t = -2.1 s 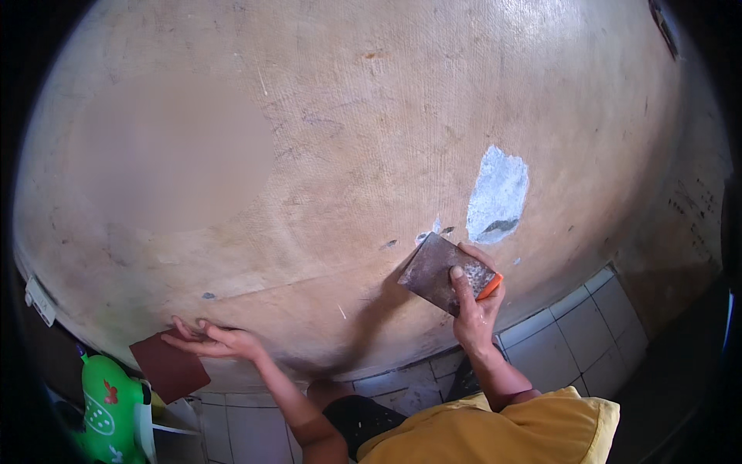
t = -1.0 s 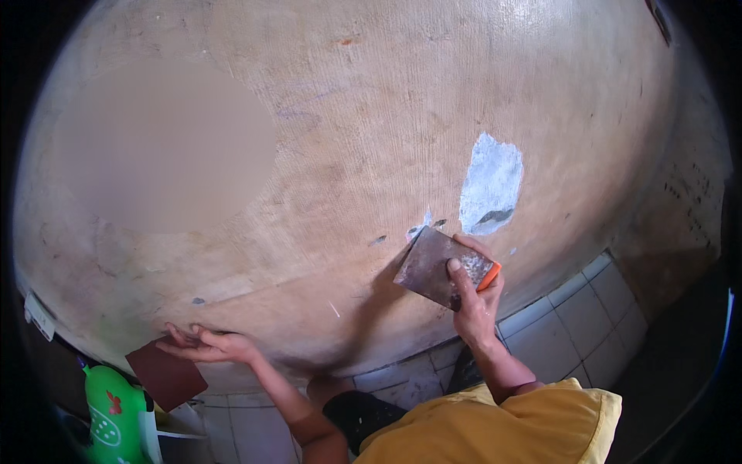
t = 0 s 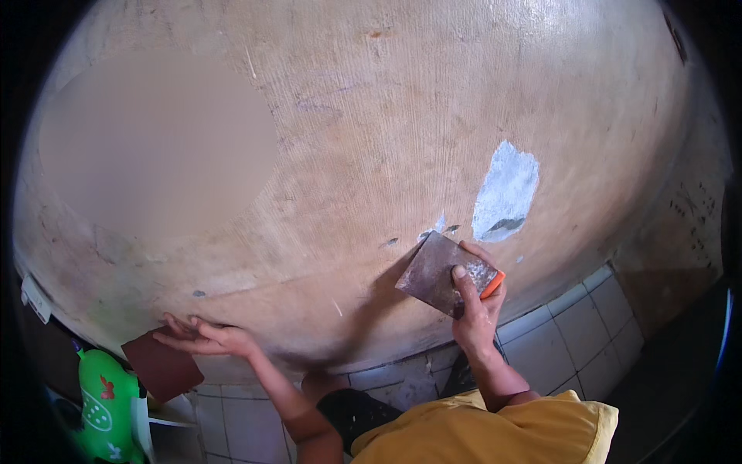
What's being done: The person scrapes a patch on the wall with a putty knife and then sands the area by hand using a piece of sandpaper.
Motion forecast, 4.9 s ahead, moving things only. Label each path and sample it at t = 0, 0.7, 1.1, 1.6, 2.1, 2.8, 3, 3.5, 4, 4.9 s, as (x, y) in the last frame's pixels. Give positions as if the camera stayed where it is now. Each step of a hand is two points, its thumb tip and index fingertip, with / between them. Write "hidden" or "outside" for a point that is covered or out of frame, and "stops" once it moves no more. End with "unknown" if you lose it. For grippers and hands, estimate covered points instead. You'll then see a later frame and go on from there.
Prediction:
metal putty knife with orange grip: (448, 275) (450, 271) (447, 270) (476, 256) (475, 256) (485, 251) (480, 252) (483, 247) (477, 250) (471, 257)
right hand: (458, 267)/(461, 244) (463, 266)/(466, 245) (462, 264)/(466, 244) (478, 251)/(479, 231) (480, 253)/(475, 232) (484, 247)/(484, 226) (487, 246)/(487, 225) (491, 243)/(490, 222) (484, 247)/(483, 225) (481, 250)/(481, 228)

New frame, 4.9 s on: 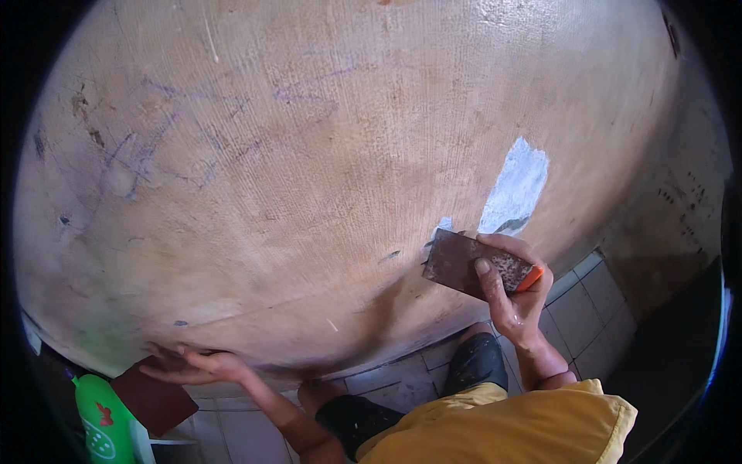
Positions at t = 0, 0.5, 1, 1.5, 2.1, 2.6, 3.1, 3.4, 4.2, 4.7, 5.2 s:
metal putty knife with orange grip: (477, 267) (474, 263) (468, 260) (472, 256) (480, 255) (470, 264) (466, 265) (471, 268) (465, 267) (467, 258) (478, 245)
right hand: (486, 258)/(486, 235) (485, 258)/(485, 235) (479, 254)/(478, 230) (480, 250)/(480, 224) (482, 251)/(482, 224) (474, 264)/(473, 239) (474, 262)/(472, 237) (476, 261)/(473, 238) (470, 263)/(464, 239) (473, 255)/(468, 229) (479, 246)/(477, 215)

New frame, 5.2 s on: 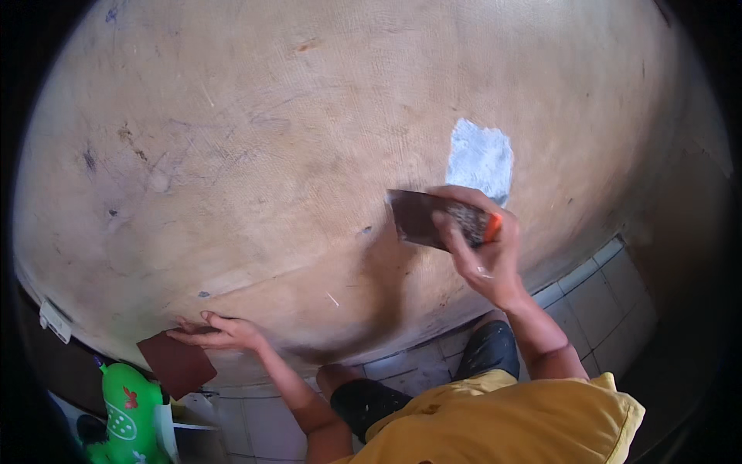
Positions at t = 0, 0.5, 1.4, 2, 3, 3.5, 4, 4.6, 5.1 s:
metal putty knife with orange grip: (442, 222) (432, 328) (434, 356) (443, 338) (630, 294) (718, 241) (699, 245) (569, 226) (457, 242)
reddish-brown sandpaper sheet: (177, 363) (253, 388) (377, 376) (383, 358) hidden hidden hidden (217, 410) (329, 371)
left hand: (201, 314)/(170, 335) (281, 370)/(256, 370) (386, 382)/(364, 358) (380, 369)/(375, 347) unknown
right hand: (444, 223)/(437, 195) (434, 321)/(430, 314) (441, 349)/(435, 348) (454, 330)/(444, 328) unknown

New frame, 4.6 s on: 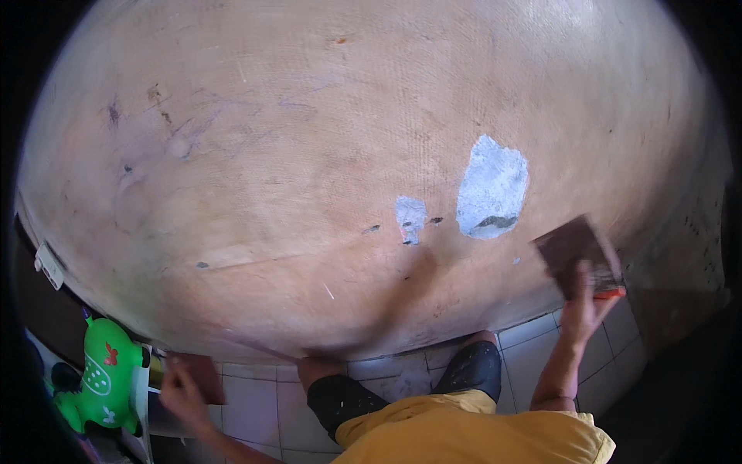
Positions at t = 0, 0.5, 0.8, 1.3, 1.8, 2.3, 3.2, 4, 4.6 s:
metal putty knife with orange grip: (581, 259) (468, 255) (459, 257) (470, 248) (467, 246) (463, 244) (459, 240) (454, 231) (458, 230)
reddish-brown sandpaper sheet: (197, 379) (316, 361) (324, 353) stops
left hand: (179, 363)/(179, 363) (317, 328)/(309, 329) (316, 320)/(311, 325) (312, 322)/(313, 326) (311, 321)/(313, 327) (309, 321)/(310, 326) (308, 320)/(302, 339) (308, 321)/(310, 327) (309, 322)/(312, 326)
right hand: (582, 269)/(594, 253) (463, 258)/(461, 236) (459, 255)/(454, 234) (466, 248)/(465, 227) (465, 250)/(457, 226) (462, 244)/(456, 222) (459, 240)/(454, 217) (455, 230)/(452, 210) (456, 230)/(449, 208)

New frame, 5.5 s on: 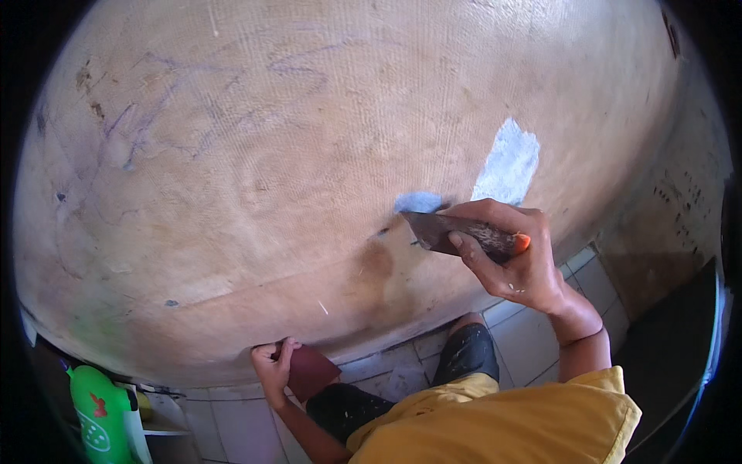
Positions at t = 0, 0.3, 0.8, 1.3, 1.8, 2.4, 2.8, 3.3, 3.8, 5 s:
metal putty knife with orange grip: (461, 237) (460, 238) (454, 242) (459, 233) (433, 237) (451, 240) (473, 237) (468, 246) (441, 254) (485, 292)
reddish-brown sandpaper sheet: (310, 372) (308, 372) (311, 371) (309, 373) (308, 372) (309, 371) (310, 370) (310, 371) (308, 369) (352, 397)
left hand: (291, 338)/(295, 346) (289, 338)/(294, 345) (290, 338)/(294, 345) (290, 338)/(295, 347) (290, 336)/(294, 349) (289, 338)/(295, 345) (290, 339)/(295, 343) (289, 337)/(296, 345) (286, 338)/(292, 342) (345, 370)/(335, 374)
right hand: (463, 238)/(448, 215) (467, 239)/(450, 213) (456, 241)/(442, 223) (460, 238)/(445, 212) (437, 241)/(422, 219) (452, 244)/(440, 229) (478, 240)/(461, 220) (471, 251)/(460, 226) (442, 263)/(429, 241) (517, 281)/(483, 268)

